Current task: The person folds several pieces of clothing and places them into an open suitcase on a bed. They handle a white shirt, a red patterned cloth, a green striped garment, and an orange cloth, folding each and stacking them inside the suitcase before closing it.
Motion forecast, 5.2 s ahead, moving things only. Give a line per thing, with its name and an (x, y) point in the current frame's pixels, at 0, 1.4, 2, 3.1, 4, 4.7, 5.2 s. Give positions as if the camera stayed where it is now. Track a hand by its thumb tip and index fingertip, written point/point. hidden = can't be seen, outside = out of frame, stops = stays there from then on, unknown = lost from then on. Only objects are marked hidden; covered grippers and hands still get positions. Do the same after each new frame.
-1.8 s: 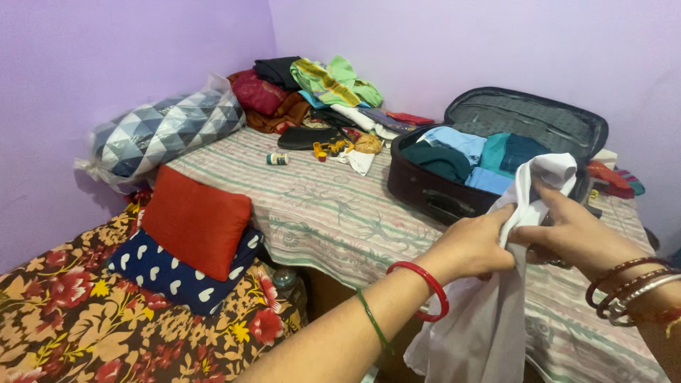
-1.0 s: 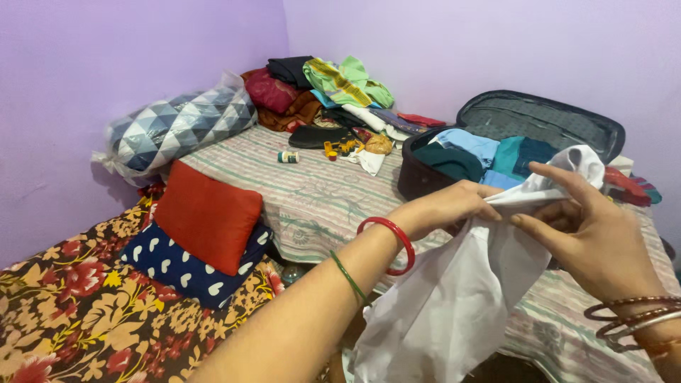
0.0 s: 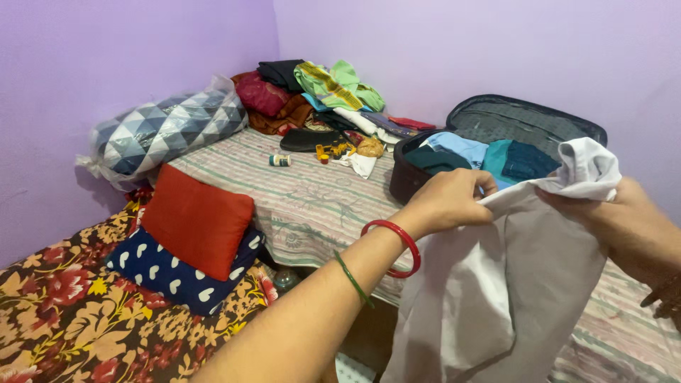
white shirt: (495, 277) (515, 256) (494, 253) (479, 264) (511, 282) (496, 254) (492, 242)
left hand: (486, 218)/(487, 204) (503, 195)/(507, 217) (495, 195)/(504, 204) (505, 168)/(500, 192) (483, 248)/(481, 227) (476, 183)/(480, 194) (462, 176)/(480, 185)
right hand: (546, 192)/(543, 188) (576, 155)/(557, 151) (566, 157)/(673, 95) (505, 247)/(491, 199) (523, 236)/(522, 209) (484, 280)/(514, 189) (476, 295)/(491, 206)

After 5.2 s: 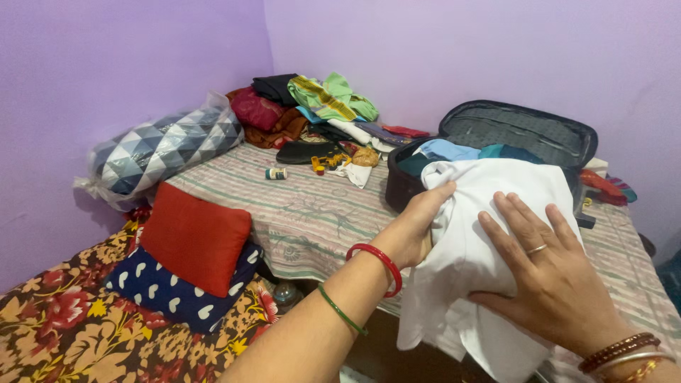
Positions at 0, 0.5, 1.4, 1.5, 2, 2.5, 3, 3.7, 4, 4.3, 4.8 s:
white shirt: (484, 250) (496, 247) (500, 263) (498, 262) (454, 238) (414, 242) (419, 237) (486, 200) (508, 195) (515, 197) (516, 213)
left hand: (452, 185)/(471, 192) (487, 209)/(436, 181) (456, 246)/(460, 236) (450, 245)/(457, 235) (422, 234)/(394, 189) (383, 230)/(390, 221) (394, 221)/(400, 214) (460, 189)/(452, 156) (483, 191)/(486, 181) (491, 197)/(498, 179) (490, 216)/(499, 202)
right hand: (469, 304)/(480, 215) (497, 263)/(496, 211) (510, 276)/(529, 200) (509, 271)/(519, 218) (471, 236)/(472, 223) (432, 224)/(431, 230) (428, 235)/(450, 208) (501, 207)/(513, 179) (518, 206)/(538, 180) (526, 207)/(549, 181) (522, 225)/(541, 197)

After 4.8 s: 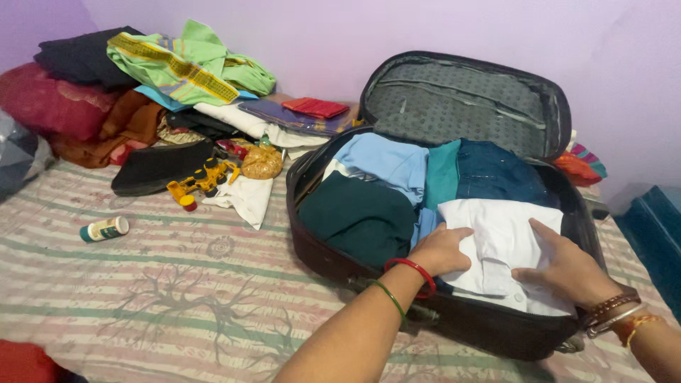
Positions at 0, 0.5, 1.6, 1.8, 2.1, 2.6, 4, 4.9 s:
white shirt: (500, 251) (502, 253) (492, 250) (495, 244) (512, 238) stops
left hand: (464, 265)/(472, 230) (487, 257)/(479, 221) (495, 281)/(480, 253) (504, 270)/(491, 246) (529, 325)/(500, 281) outside unknown
right hand: (513, 274)/(533, 217) (517, 279)/(525, 217) (517, 279)/(497, 240) (515, 270)/(514, 229) (534, 309)/(554, 262) outside unknown

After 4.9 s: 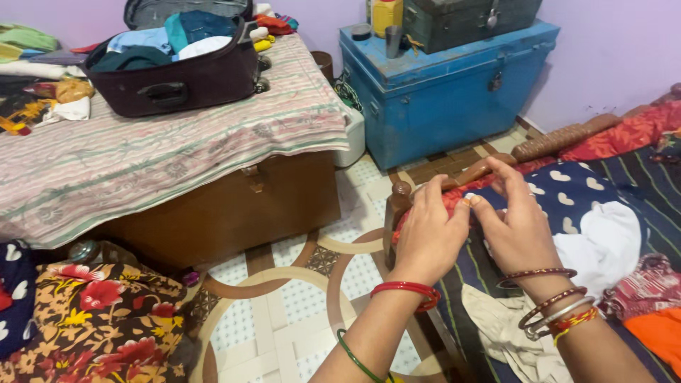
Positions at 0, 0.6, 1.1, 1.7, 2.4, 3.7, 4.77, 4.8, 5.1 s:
white shirt: (598, 250) (598, 250) (598, 250) (595, 222) (617, 219) (336, 226) (188, 120) (186, 119) (186, 110)
left hand: (464, 200)/(440, 174) (593, 184)/(557, 165) (584, 205)/(559, 192) (571, 215)/(550, 206) (613, 192)/(575, 175) (303, 172)/(294, 171) (153, 111)/(158, 112) (149, 109)/(158, 111) (169, 131)/(157, 130)
right hand: (474, 200)/(495, 161) (593, 182)/(614, 149) (577, 222)/(583, 199) (560, 244)/(565, 230) (612, 187)/(615, 184) (341, 138)/(342, 137) (197, 62)/(200, 67) (196, 60)/(197, 65) (179, 36)/(188, 48)

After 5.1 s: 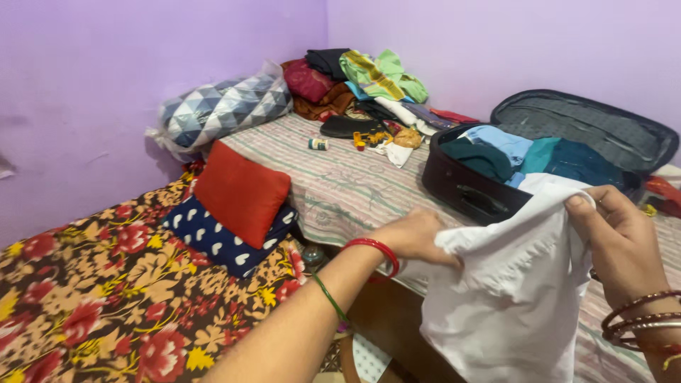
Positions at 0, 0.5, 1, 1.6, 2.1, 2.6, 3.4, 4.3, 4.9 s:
white shirt: (509, 285) (475, 267) (497, 260) (562, 287) (557, 293) (539, 287) (544, 307) (519, 296) (535, 298)
left hand: (460, 271)/(447, 249) (534, 179)/(540, 185) (477, 201)/(479, 172) (524, 261)/(540, 246) (520, 198)/(517, 212) (495, 200)/(500, 199) (482, 226)/(464, 214) (492, 198)/(483, 202) (470, 205)/(519, 202)
right hand: (577, 202)/(572, 214) (555, 229)/(566, 216) (566, 191)/(552, 206) (629, 208)/(605, 220) outside (651, 255)/(672, 250) (655, 263)/(659, 244) (640, 281)/(643, 262) (659, 282)/(634, 265)

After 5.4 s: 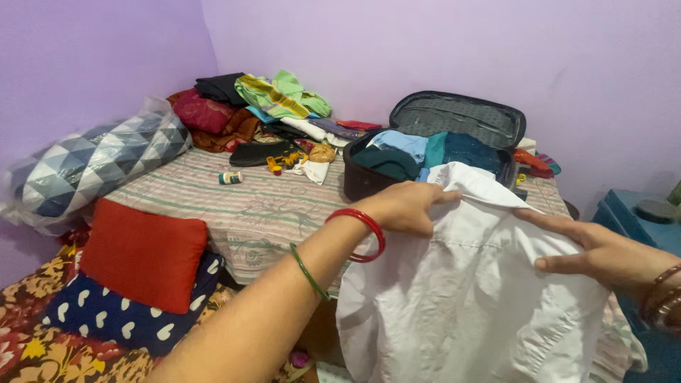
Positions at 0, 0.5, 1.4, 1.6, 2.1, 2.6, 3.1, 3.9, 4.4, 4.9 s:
white shirt: (473, 285) (485, 291) (440, 300) (436, 294) (445, 285) (463, 283) (483, 259) (499, 254) (488, 246) (482, 245)
left hand: (428, 235)/(460, 196) (492, 266)/(487, 212) (481, 248)/(486, 205) (461, 239)/(483, 192) (436, 255)/(504, 214) (448, 248)/(510, 207) (460, 246)/(461, 231) (442, 217)/(442, 201) (423, 254)/(424, 246) (413, 251)/(401, 249)
right hand: (526, 262)/(519, 218) (498, 268)/(515, 202) (507, 219)/(496, 186) (480, 239)/(480, 195) (496, 235)/(523, 167) (517, 221)/(512, 204) (513, 177)/(510, 153) (577, 165)/(580, 150) (538, 162)/(540, 148) (533, 163)/(536, 145)

